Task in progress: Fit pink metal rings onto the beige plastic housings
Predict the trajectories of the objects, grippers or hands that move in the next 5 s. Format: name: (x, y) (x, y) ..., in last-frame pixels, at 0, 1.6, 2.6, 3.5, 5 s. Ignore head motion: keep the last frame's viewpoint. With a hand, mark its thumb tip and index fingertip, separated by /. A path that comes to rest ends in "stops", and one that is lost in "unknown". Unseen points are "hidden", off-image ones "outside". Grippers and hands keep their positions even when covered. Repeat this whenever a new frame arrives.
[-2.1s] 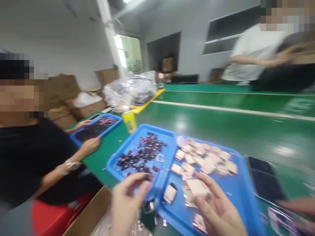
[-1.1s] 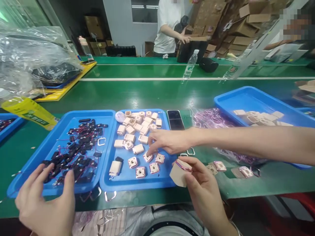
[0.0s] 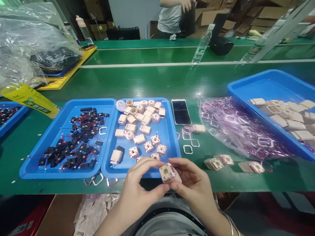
beige plastic housing with pink ring: (169, 174) (187, 169) (189, 176) (185, 171) (165, 137)
pink metal ring: (266, 167) (266, 167) (266, 167) (266, 167) (254, 147)
left hand: (168, 181)/(166, 167) (188, 165)/(192, 150) (184, 163)/(190, 148) (198, 175)/(197, 156) (156, 142)/(161, 130)
right hand: (168, 180)/(170, 161) (198, 180)/(202, 159) (195, 194)/(209, 178) (198, 174)/(199, 172) (252, 147)/(246, 142)

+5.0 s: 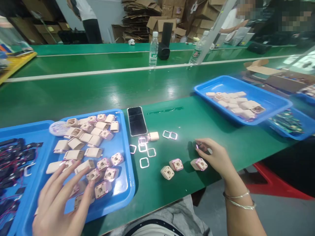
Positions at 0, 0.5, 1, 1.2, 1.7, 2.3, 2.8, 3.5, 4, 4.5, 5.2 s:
beige plastic housing: (167, 172) (167, 172) (167, 172) (167, 172) (167, 172) (167, 172) (167, 172) (167, 172) (161, 170) (150, 172) (143, 182)
pink metal ring: (173, 136) (173, 136) (173, 136) (173, 136) (173, 136) (174, 143) (176, 144) (178, 145) (178, 145) (177, 146) (149, 190)
pink metal ring: (201, 147) (198, 147) (195, 148) (196, 143) (197, 146) stops
left hand: (91, 180)/(91, 165) (84, 206)/(84, 190) (65, 200)/(65, 188) (78, 190)/(76, 178) (154, 175)/(157, 166) (87, 191)/(91, 182) (87, 169)/(90, 164) (95, 164)/(91, 157) (161, 173)/(162, 167) (152, 174)/(151, 164) (147, 187)/(139, 179)

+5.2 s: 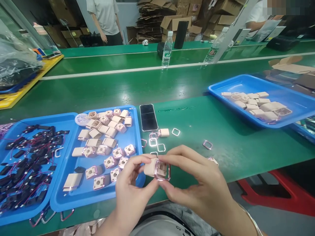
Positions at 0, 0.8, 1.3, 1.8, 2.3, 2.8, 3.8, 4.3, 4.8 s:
beige plastic housing: (155, 168) (150, 176) (149, 173) (149, 177) (154, 175) (148, 172) (147, 181) (152, 187) (140, 177)
pink metal ring: (162, 170) (153, 176) (151, 169) (148, 171) (153, 167) (148, 164) (151, 173) (155, 181) (142, 171)
left hand: (158, 173)/(151, 164) (154, 179)/(146, 168) (157, 182)/(145, 159) (168, 191)/(138, 168) (143, 179)/(161, 178) (168, 191)/(137, 175) (143, 182)/(148, 201) (153, 188)/(150, 201) (132, 201)/(142, 203)
right hand: (161, 175)/(155, 163) (155, 183)/(147, 165) (160, 178)/(150, 155) (152, 178)/(148, 168) (157, 169)/(142, 163) (158, 177)/(156, 157) (147, 193)/(146, 158) (149, 215)/(148, 170) (135, 180)/(136, 161)

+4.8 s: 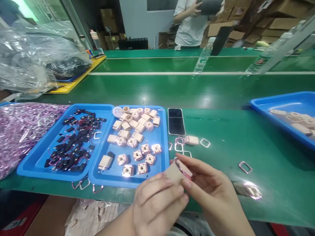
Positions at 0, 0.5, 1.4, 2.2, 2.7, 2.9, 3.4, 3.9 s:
beige plastic housing: (178, 173) (153, 138) (155, 134) stops
beige plastic housing: (192, 140) (192, 140) (191, 136) (188, 164) (189, 168) (201, 183) outside (264, 235)
pink metal ring: (183, 168) (153, 137) (155, 134) stops
pink metal ring: (187, 140) (187, 140) (188, 136) (191, 158) (192, 159) (207, 175) outside (284, 226)
left hand: (169, 193)/(181, 198) (127, 194)/(139, 198) (180, 158)/(186, 153) (193, 160)/(195, 154) (197, 166)/(195, 156) (219, 187)/(212, 170) outside outside/(261, 226)
right hand: (177, 174)/(176, 157) (160, 141)/(147, 135) (197, 143)/(188, 135) (200, 160)/(181, 154) (199, 164)/(183, 155) (217, 179)/(189, 173) outside outside/(252, 231)

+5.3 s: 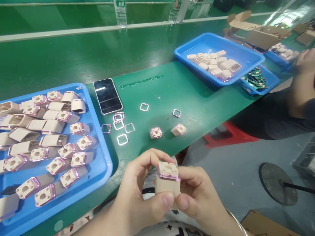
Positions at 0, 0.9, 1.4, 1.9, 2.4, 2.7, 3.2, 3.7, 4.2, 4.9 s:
beige plastic housing: (167, 183) hidden hidden (154, 178) (163, 167) (167, 152) (141, 157) (136, 164) (130, 180) (129, 183)
pink metal ring: (168, 174) (125, 208) hidden hidden hidden hidden hidden hidden hidden hidden
pink metal ring: (144, 107) (144, 107) (144, 107) (144, 107) (146, 109) (143, 109) (119, 145) (130, 158) (129, 179) (130, 187)
left hand: (180, 193)/(164, 179) (139, 227)/(134, 195) outside unknown

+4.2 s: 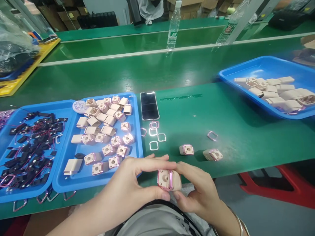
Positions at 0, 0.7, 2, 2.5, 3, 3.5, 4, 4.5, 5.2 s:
beige plastic housing: (169, 180) (171, 181) (174, 181) (168, 184) (163, 179) (165, 185) (165, 176) (163, 166) (157, 166)
pink metal ring: (165, 179) (168, 186) (173, 191) (170, 186) (161, 173) (161, 178) (160, 167) (160, 157) (157, 160)
left hand: (171, 196)/(177, 166) (175, 196)/(172, 168) (167, 188)/(190, 187) (164, 187)/(187, 178) (175, 193)/(169, 171) (170, 183)/(176, 173) (161, 160)/(176, 167) (153, 150)/(174, 151) (156, 168)/(167, 154)
right hand: (173, 187)/(166, 173) (168, 184)/(173, 167) (171, 181)/(164, 162) (171, 186)/(161, 169) (168, 188)/(161, 194) (162, 188)/(170, 196) (161, 179)/(164, 184) (170, 164)/(156, 181) (167, 161)/(158, 176)

